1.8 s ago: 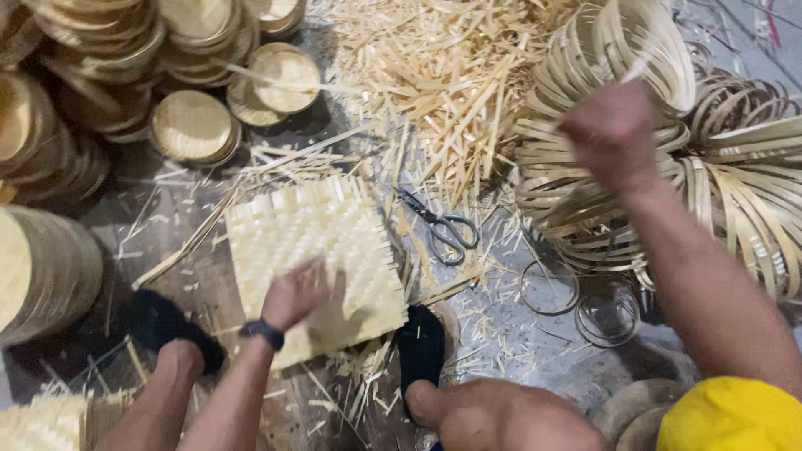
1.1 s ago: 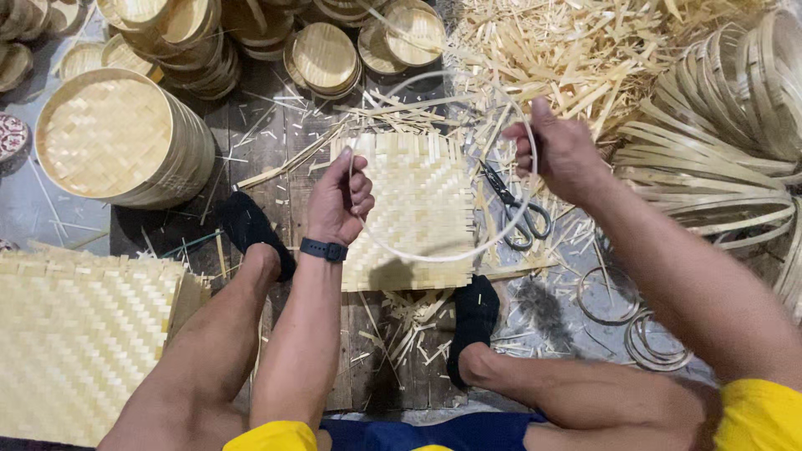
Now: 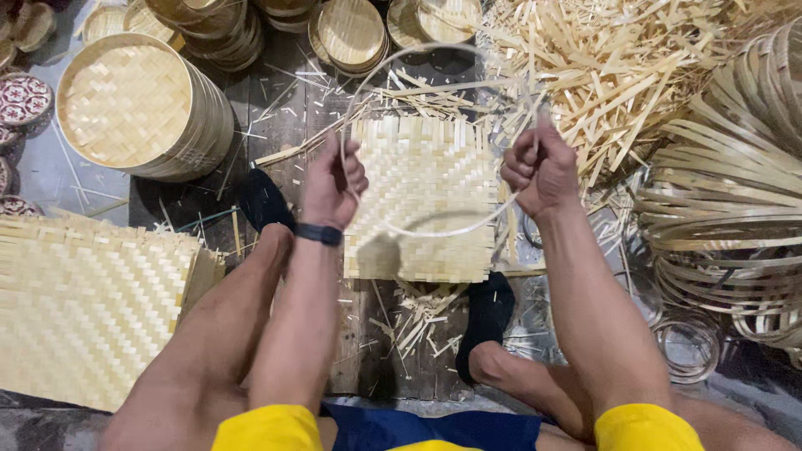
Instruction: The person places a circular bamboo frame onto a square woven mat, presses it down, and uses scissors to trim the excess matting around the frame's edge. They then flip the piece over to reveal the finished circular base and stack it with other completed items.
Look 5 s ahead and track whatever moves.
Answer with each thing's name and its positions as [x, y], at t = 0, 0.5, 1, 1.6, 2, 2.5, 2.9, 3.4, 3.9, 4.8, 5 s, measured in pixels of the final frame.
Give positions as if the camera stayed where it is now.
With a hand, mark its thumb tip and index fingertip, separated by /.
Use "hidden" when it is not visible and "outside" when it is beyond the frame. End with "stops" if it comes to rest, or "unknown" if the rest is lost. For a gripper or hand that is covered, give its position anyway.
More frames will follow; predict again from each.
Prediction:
circular bamboo hoop: [440, 140] [439, 122] [458, 88] [451, 254] [459, 252] [462, 234] [477, 241] [472, 237] [445, 174] [435, 180] [432, 178]
left hand: [328, 132]/[351, 151] [327, 154]/[355, 170] [370, 173]/[391, 161] [373, 138]/[401, 201] [388, 151]/[398, 202] [397, 166]/[388, 202] [406, 169]/[402, 209] [414, 175]/[406, 215] [347, 154]/[354, 193] [350, 120]/[354, 146] [345, 114]/[343, 141]
right hand: [542, 114]/[529, 153] [551, 115]/[529, 151] [554, 126]/[526, 152] [399, 205]/[403, 194] [403, 194]/[410, 189] [426, 171]/[469, 162] [420, 186]/[459, 171] [438, 182]/[481, 167] [506, 115]/[507, 136] [517, 129]/[517, 163] [521, 129]/[514, 160]

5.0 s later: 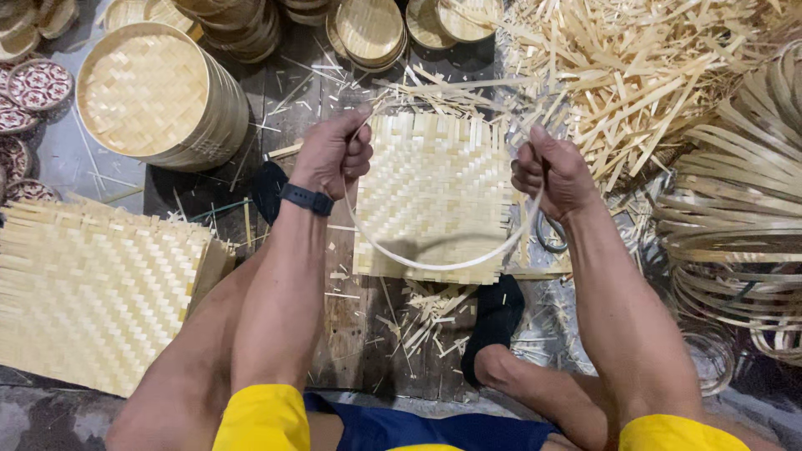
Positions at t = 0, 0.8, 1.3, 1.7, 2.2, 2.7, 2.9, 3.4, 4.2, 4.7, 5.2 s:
circular bamboo hoop: [446, 175] [435, 202] [433, 204] [434, 206] [433, 207] [437, 202] [439, 205] [439, 205] [434, 208] stops
left hand: [362, 108]/[359, 135] [373, 201]/[369, 186] [374, 206]/[369, 200] [376, 205]/[369, 199] [373, 211]/[365, 206] [411, 161]/[407, 144] [430, 144]/[429, 142] [431, 145]/[429, 146] [438, 146]/[421, 162] [437, 144]/[421, 161] [396, 155]/[394, 168]
right hand: [538, 128]/[530, 159] [494, 200]/[500, 193] [492, 194]/[498, 194] [492, 197]/[498, 195] [492, 199]/[496, 199] [410, 262]/[417, 210] [412, 266]/[413, 221] [406, 262]/[406, 228] [462, 151]/[465, 151] [469, 147]/[470, 167] [415, 136]/[420, 149]

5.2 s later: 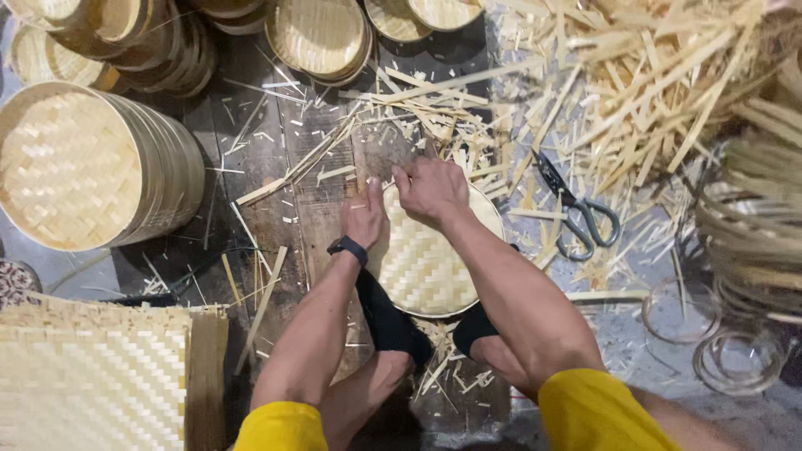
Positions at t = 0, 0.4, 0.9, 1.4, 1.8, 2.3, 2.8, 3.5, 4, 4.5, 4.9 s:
circular bamboo hoop: [434, 246] [435, 246] [430, 221] [416, 239] [428, 238] [422, 251] [430, 254] [439, 239] [440, 242] [436, 246] [433, 250]
woven bamboo mat: [434, 248] [435, 249] [430, 221] [416, 239] [428, 238] [422, 249] [430, 250] [439, 239] [440, 242] [436, 246] [433, 250]
round wooden mold: hidden hidden hidden hidden [429, 233] [423, 250] [431, 252] [440, 240] [440, 242] [439, 247] [436, 251]
metal scissors: [575, 207] [575, 207] [575, 207] [575, 207] [575, 207] [558, 207] [566, 248] [530, 239] [517, 226] [526, 235] [503, 218]
left hand: [377, 184]/[378, 193] [368, 185]/[371, 188] [322, 228]/[326, 236] [310, 236]/[329, 240] [343, 224]/[348, 214] [473, 272]/[425, 199] [460, 290]/[454, 217] [470, 268]/[442, 206] [461, 282]/[458, 215] [446, 293]/[465, 229] [474, 268]/[424, 210]
right hand: [395, 169]/[406, 179] [429, 182]/[433, 180] [618, 277]/[630, 265] [503, 234]/[504, 231] [522, 232]/[507, 225] [568, 248]/[586, 226] [551, 278]/[572, 275] [532, 252]/[552, 246] [521, 234]/[547, 228] [523, 236]/[550, 230] [516, 231]/[544, 227]

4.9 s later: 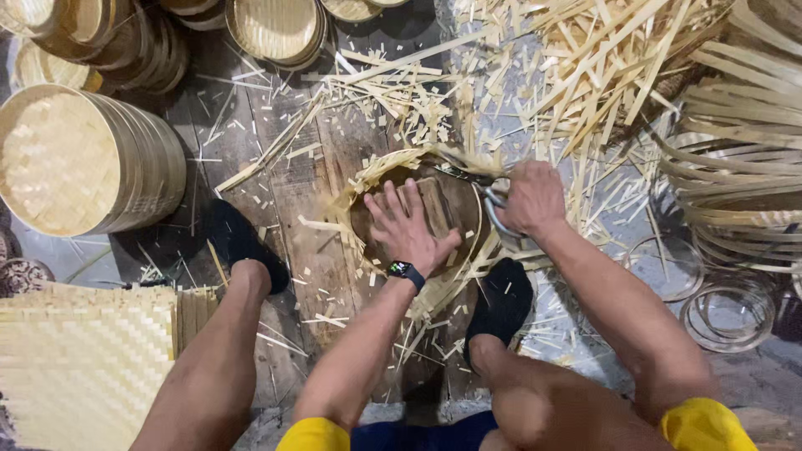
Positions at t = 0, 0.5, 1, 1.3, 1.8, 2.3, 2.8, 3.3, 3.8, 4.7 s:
metal scissors: [486, 185] [498, 186] [499, 195] [496, 193] [502, 192] [501, 201] [487, 194] [466, 178] [477, 189] [479, 194]
left hand: [459, 234]/[404, 181] [446, 259]/[428, 187] [439, 265]/[431, 192] [435, 267]/[432, 194] [456, 239]/[412, 178] [448, 273]/[447, 197] [454, 216]/[381, 187] [459, 250]/[415, 184] [446, 260]/[419, 188] [441, 247]/[390, 185]
right hand: [501, 198]/[530, 192] [507, 194]/[522, 186] [504, 208]/[535, 196] [513, 200]/[525, 188] [507, 194]/[525, 186] [506, 194]/[524, 184] [492, 195]/[517, 183] [500, 199]/[515, 187] [497, 193]/[510, 174] [484, 206]/[518, 183]

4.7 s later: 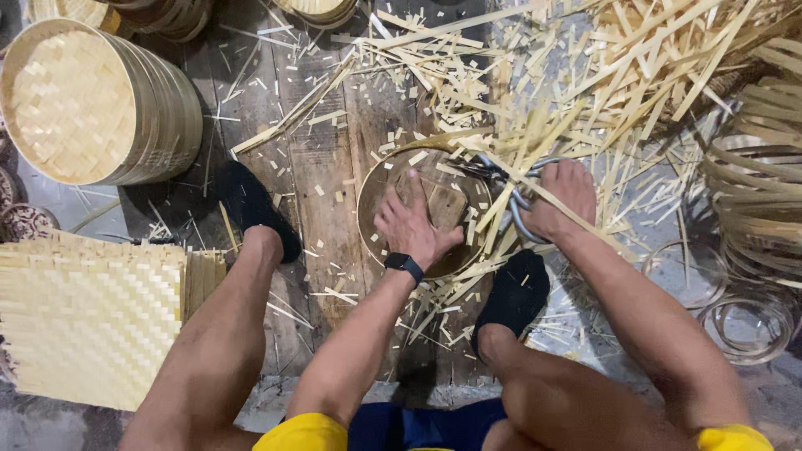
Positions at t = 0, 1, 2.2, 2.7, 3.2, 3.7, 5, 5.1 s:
circular bamboo hoop: [424, 213] [426, 219] [420, 210] [432, 218] [430, 217] [436, 199] [436, 164] [433, 161]
woven bamboo mat: [424, 213] hidden hidden hidden hidden hidden [431, 151] [428, 148]
round wooden mold: [426, 210] [428, 222] [417, 213] [432, 222] [430, 218] [437, 197] [453, 175] [454, 175]
metal scissors: [508, 185] [492, 177] [599, 146] stops
left hand: [459, 238]/[412, 168] [432, 272]/[458, 189] [419, 148]/[406, 129] [454, 153]/[444, 148] [370, 201]/[365, 199] [371, 210]/[374, 203] [387, 177]/[387, 151] [379, 169]/[380, 146]
right hand: [509, 198]/[547, 176] [509, 186]/[533, 163] [593, 166]/[618, 160] [489, 208]/[497, 213] [494, 227]/[499, 229] [503, 231]/[501, 230] [433, 207]/[480, 159] [448, 210]/[476, 163]

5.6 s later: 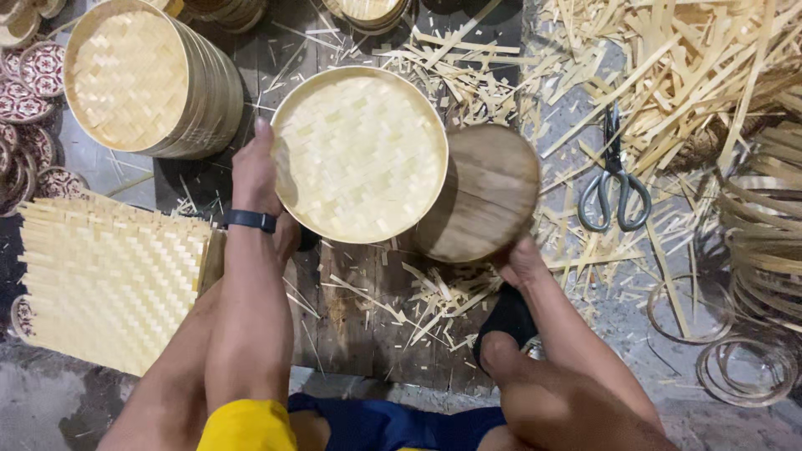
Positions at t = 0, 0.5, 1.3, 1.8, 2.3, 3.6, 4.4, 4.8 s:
circular bamboo hoop: [358, 154] [445, 190] [391, 110] [114, 68] [119, 71] stops
woven bamboo mat: [358, 154] [445, 190] [391, 110] [114, 68] [119, 71] stops
round wooden mold: [476, 193] [444, 192] [444, 192] [444, 192] [444, 192] [444, 192] hidden hidden
woven bamboo mat: [113, 286] [113, 286] [113, 286] [113, 286] [113, 286] [93, 290] [458, 185] [451, 186]
left hand: [264, 121]/[286, 131] [391, 128]/[395, 129] [351, 193]/[354, 189] [159, 134]/[156, 113] [162, 137]/[161, 116] [132, 306]/[137, 307] [453, 275]/[460, 265] [382, 201]/[375, 198]
right hand: [513, 216]/[485, 202] [520, 254]/[512, 266] [520, 252]/[523, 250] [517, 247]/[522, 244] [519, 245]/[525, 243] [484, 238]/[477, 256] [523, 205]/[518, 200] [516, 203]/[525, 195]

